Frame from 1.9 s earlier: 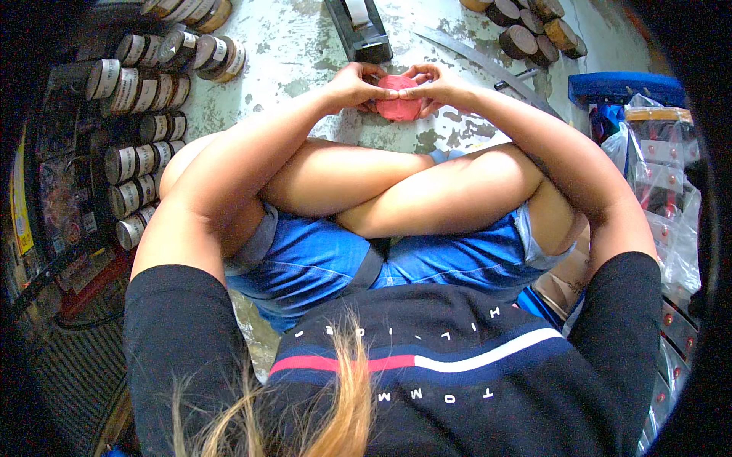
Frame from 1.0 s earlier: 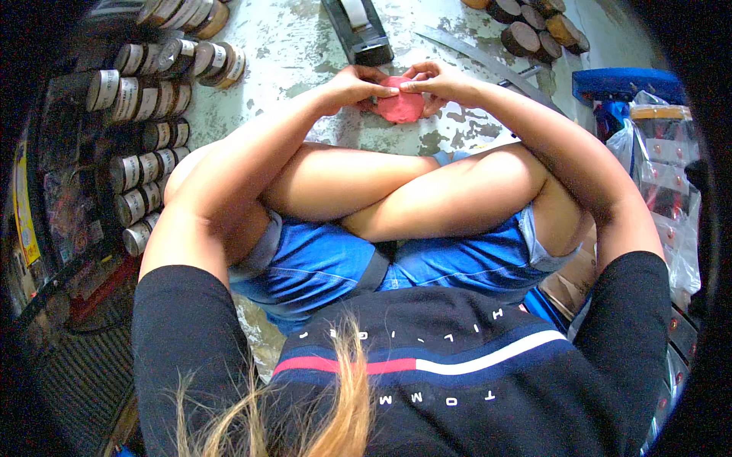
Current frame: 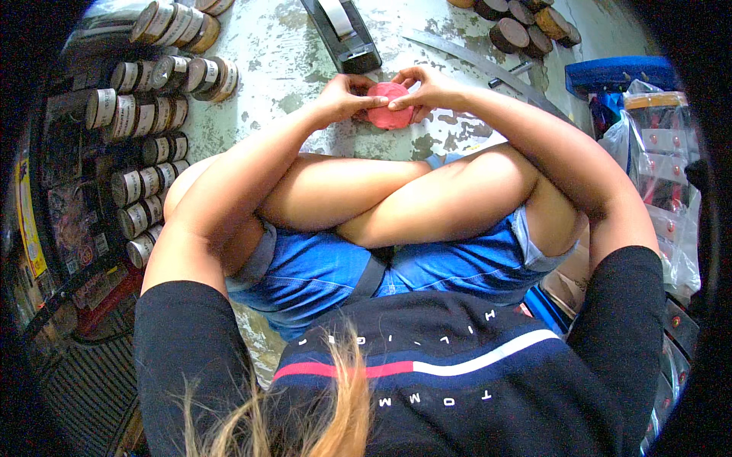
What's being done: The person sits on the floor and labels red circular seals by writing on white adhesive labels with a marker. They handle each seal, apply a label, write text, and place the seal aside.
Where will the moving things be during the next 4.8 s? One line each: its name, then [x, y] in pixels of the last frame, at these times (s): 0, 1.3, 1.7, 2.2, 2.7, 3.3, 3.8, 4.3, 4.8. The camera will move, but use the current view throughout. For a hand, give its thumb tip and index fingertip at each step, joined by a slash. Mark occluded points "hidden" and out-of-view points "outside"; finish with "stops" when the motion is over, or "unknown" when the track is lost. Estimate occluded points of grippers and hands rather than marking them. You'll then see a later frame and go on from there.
red embossed seal disc: [389, 105] [390, 101] [389, 103] [361, 114] [370, 150] [371, 167] [381, 183] [383, 201] [392, 203]
left hand: [388, 102]/[380, 94] [386, 110]/[370, 84] [382, 131]/[353, 99] [223, 96]/[390, 70] [202, 107]/[405, 99] [203, 108]/[415, 126] [205, 111]/[423, 133] [213, 114]/[429, 157] [217, 118]/[432, 154]
right hand: [394, 107]/[393, 94] [401, 105]/[396, 87] [396, 89]/[401, 82] outside/[430, 9] [404, 53]/[407, 52] [416, 54]/[422, 53] [416, 64]/[423, 62] stops

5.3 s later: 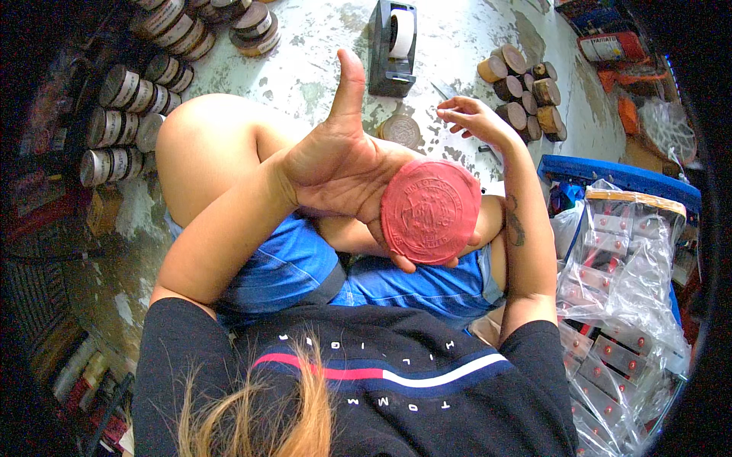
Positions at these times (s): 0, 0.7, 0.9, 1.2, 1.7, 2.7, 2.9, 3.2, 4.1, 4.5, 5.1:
red embossed seal disc: [431, 211] [331, 161] [163, 159] [154, 175] [184, 185] [196, 201] stops
white label strip: hidden hidden hidden hidden hidden hidden hidden hidden [398, 179] [398, 179] [293, 156]
left hand: [331, 50]/[466, 194] [197, 62]/[367, 125] [63, 158]/[172, 109] [64, 185]/[150, 126] [133, 211]/[179, 153] [166, 253]/[158, 155] [171, 279]/[159, 168] [179, 305]/[160, 185] [360, 193]/[370, 166] [369, 225]/[370, 212] [413, 182]/[411, 178]
right hand: [438, 113]/[440, 113] [489, 101]/[491, 104] [557, 125]/[555, 135] [508, 189]/[514, 187] [488, 194]/[494, 193] [521, 193]/[521, 200] [522, 196]/[524, 204] [536, 195]/[538, 201] [489, 116]/[479, 103] [503, 136]/[500, 135] [505, 139]/[503, 138]

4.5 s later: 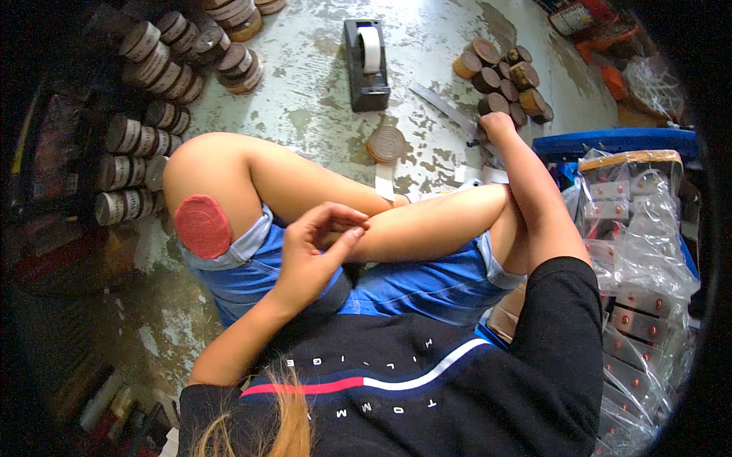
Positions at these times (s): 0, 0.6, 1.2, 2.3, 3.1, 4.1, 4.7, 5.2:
red embossed seal disc: [202, 226] [202, 226] [202, 226] [217, 252] stops
white label strip: [384, 181] [284, 176] [176, 181] [192, 204] [185, 217] [185, 217] [198, 194] [194, 202]
silver marker pen: [479, 141] [480, 135] [473, 123] [244, 192] [278, 285] [215, 159] [204, 149] [182, 185]
black marker cap: [472, 143] [471, 140] hidden [225, 154] [246, 321] [135, 250] [145, 223] [151, 226]
left hand: [360, 230]/[359, 218] [403, 187]/[401, 184] [173, 195]/[161, 173] [180, 216]/[157, 188] [278, 334]/[255, 293] [169, 240]/[149, 253] [184, 210]/[162, 222] [189, 211]/[169, 230]
right hand: [491, 129]/[489, 129] [495, 131]/[493, 131] [472, 126]/[470, 120] [229, 238]/[230, 203] [249, 286]/[273, 238] [224, 131]/[206, 120] [198, 133]/[193, 125] [170, 171]/[171, 156]

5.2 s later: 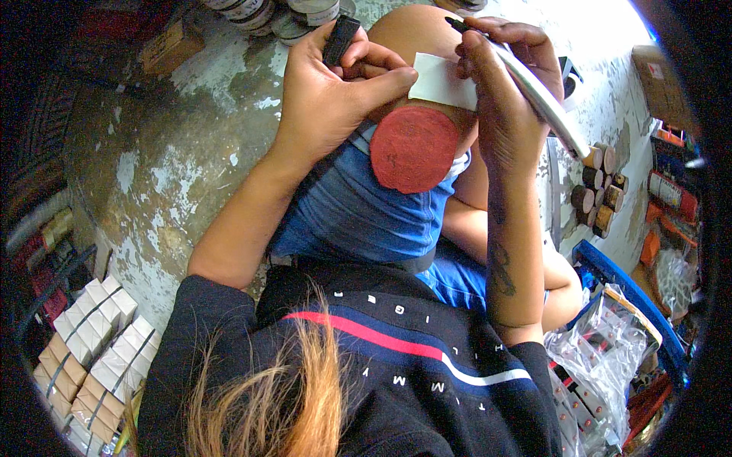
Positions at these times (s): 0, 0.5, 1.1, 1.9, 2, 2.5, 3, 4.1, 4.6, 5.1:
white label strip: [450, 82] [442, 76] [431, 76] [432, 76] [432, 77] [443, 76] stops
silver marker pen: [523, 83] [518, 83] [507, 90] [513, 92] [512, 90] [524, 90] [521, 88] [515, 93] [523, 98] [522, 101]
left hand: [413, 76]/[365, 68] [405, 64]/[352, 52] stops
right hand: [475, 34]/[492, 27] [455, 31]/[477, 58] [436, 44]/[462, 71] [451, 39]/[473, 67] [451, 40]/[472, 67] [473, 45]/[490, 70] [473, 42]/[485, 67] [458, 45]/[476, 69] [468, 47]/[486, 72] [464, 53]/[485, 80]

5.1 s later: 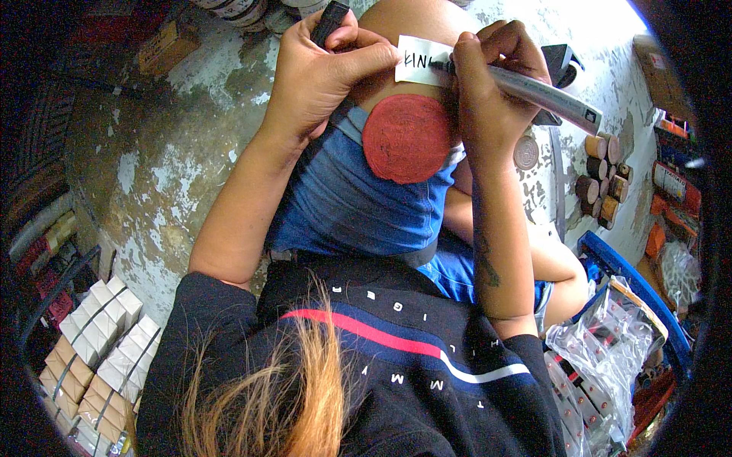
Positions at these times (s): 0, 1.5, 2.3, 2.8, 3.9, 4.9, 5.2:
white label strip: [435, 64] [435, 62] [439, 64] [438, 63] [421, 56] stops
silver marker pen: [520, 86] [531, 86] [541, 91] [538, 88] [531, 83] [528, 102] [526, 97]
black marker cap: [329, 24] [330, 23] [328, 25] [327, 24] [325, 24] [345, 34] [345, 32]
left hand: [394, 53]/[341, 46] [389, 53]/[342, 45] [389, 54]/[340, 47] [390, 54]/[339, 45] [385, 48]/[334, 46] [422, 73]/[367, 52] [424, 74]/[377, 55]
right hand: [458, 38]/[481, 65] [484, 36]/[495, 56] [499, 39]/[513, 67] [494, 39]/[507, 64] [482, 31]/[493, 56] [482, 40]/[499, 74] [481, 36]/[495, 68]

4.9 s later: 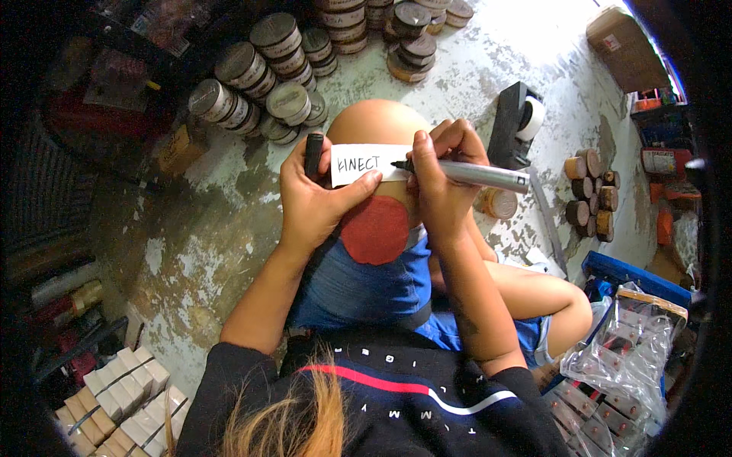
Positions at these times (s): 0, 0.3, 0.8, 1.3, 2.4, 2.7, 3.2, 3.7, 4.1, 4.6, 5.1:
silver marker pen: [463, 173] [461, 169] [456, 166] [468, 168] [475, 166] [470, 163] [467, 163] [477, 159] [486, 157] [473, 161] [472, 162]
black marker cap: [313, 155] [313, 154] [312, 153] [313, 152] [355, 139] [354, 135] [357, 135] [355, 131] [336, 119] [363, 131] [363, 131]
left hand: [376, 174]/[333, 166] [377, 174]/[340, 168] [372, 174]/[339, 165] [373, 173]/[340, 164] [389, 176]/[382, 122] [394, 174]/[378, 148] [386, 173]/[377, 111] [394, 172]/[371, 148] [385, 155]/[353, 142] [395, 167]/[368, 148] [391, 164]/[366, 148]
right hand: [415, 132]/[434, 158] [413, 129]/[430, 153] [405, 131]/[426, 155] [420, 127]/[436, 151] [433, 128]/[445, 153] [423, 127]/[438, 151] [423, 130]/[437, 152] [439, 127]/[452, 149] [454, 128]/[466, 147] [431, 129]/[443, 149] [429, 130]/[442, 149]

